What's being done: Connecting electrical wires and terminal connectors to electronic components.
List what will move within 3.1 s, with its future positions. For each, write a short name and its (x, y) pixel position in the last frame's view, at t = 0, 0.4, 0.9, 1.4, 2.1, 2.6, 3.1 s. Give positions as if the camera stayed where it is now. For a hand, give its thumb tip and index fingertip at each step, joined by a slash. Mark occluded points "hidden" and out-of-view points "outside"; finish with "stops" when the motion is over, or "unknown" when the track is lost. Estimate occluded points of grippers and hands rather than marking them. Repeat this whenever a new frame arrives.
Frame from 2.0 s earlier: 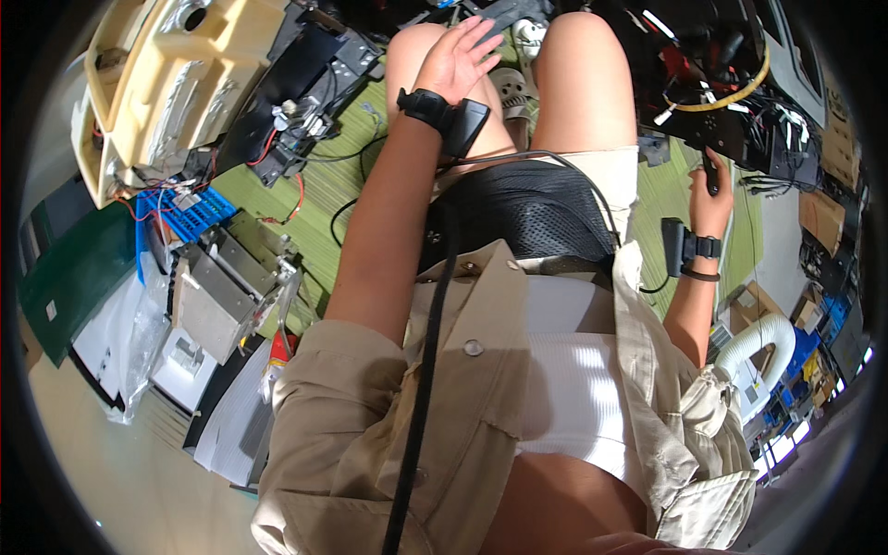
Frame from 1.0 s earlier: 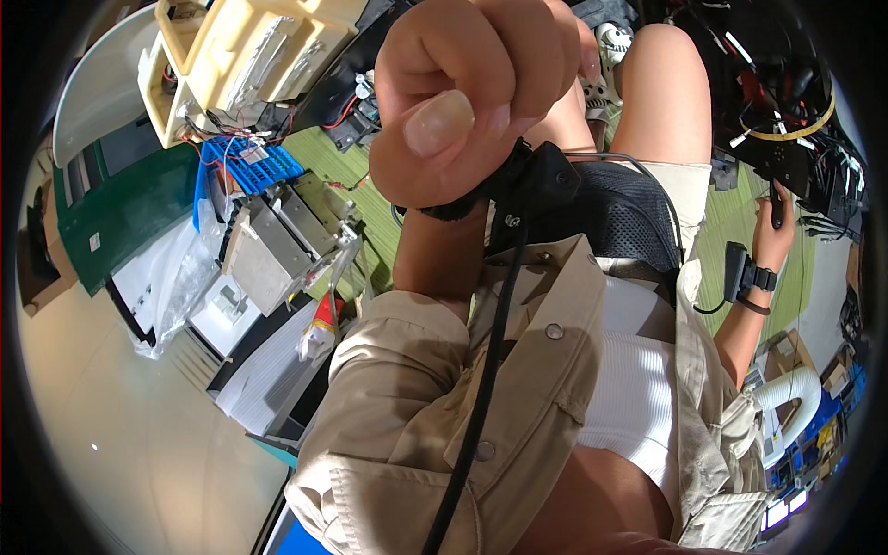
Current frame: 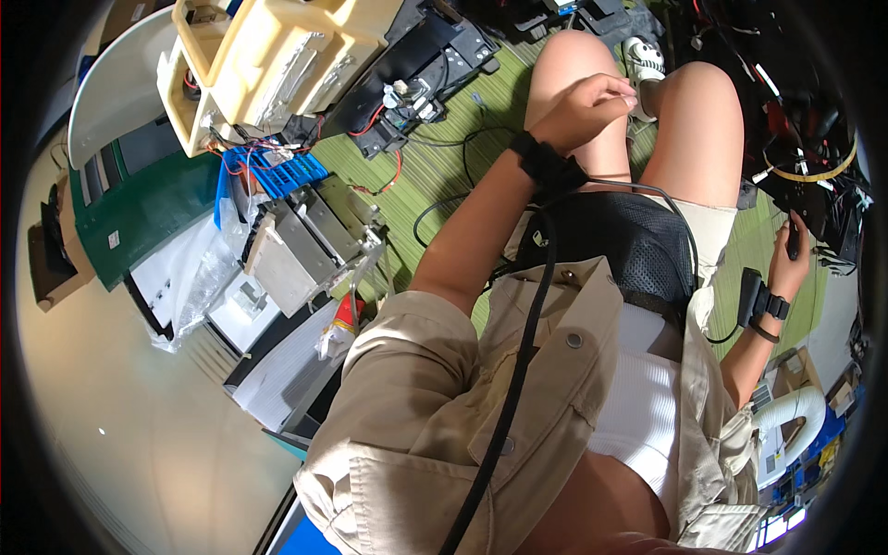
left hand: (629, 104)/(634, 97) (649, 95)/(662, 97) (688, 141)/(699, 138) (729, 191)/(733, 177) (744, 177)/(745, 167) (767, 170)/(762, 137) (783, 119)/(788, 109)

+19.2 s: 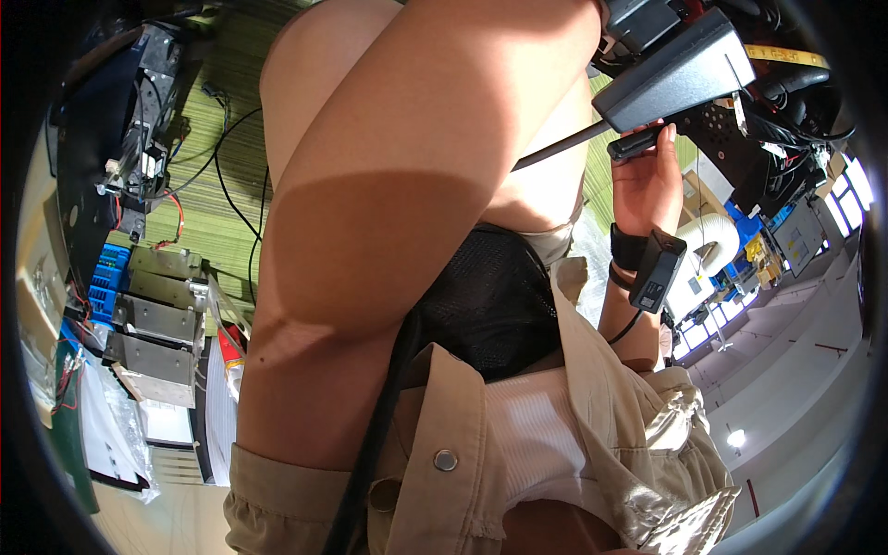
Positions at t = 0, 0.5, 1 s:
black screwdriver: (640, 140) (634, 135) (611, 181)
right hand: (674, 132)/(649, 116) (672, 128)/(647, 111) (634, 158)/(605, 140)

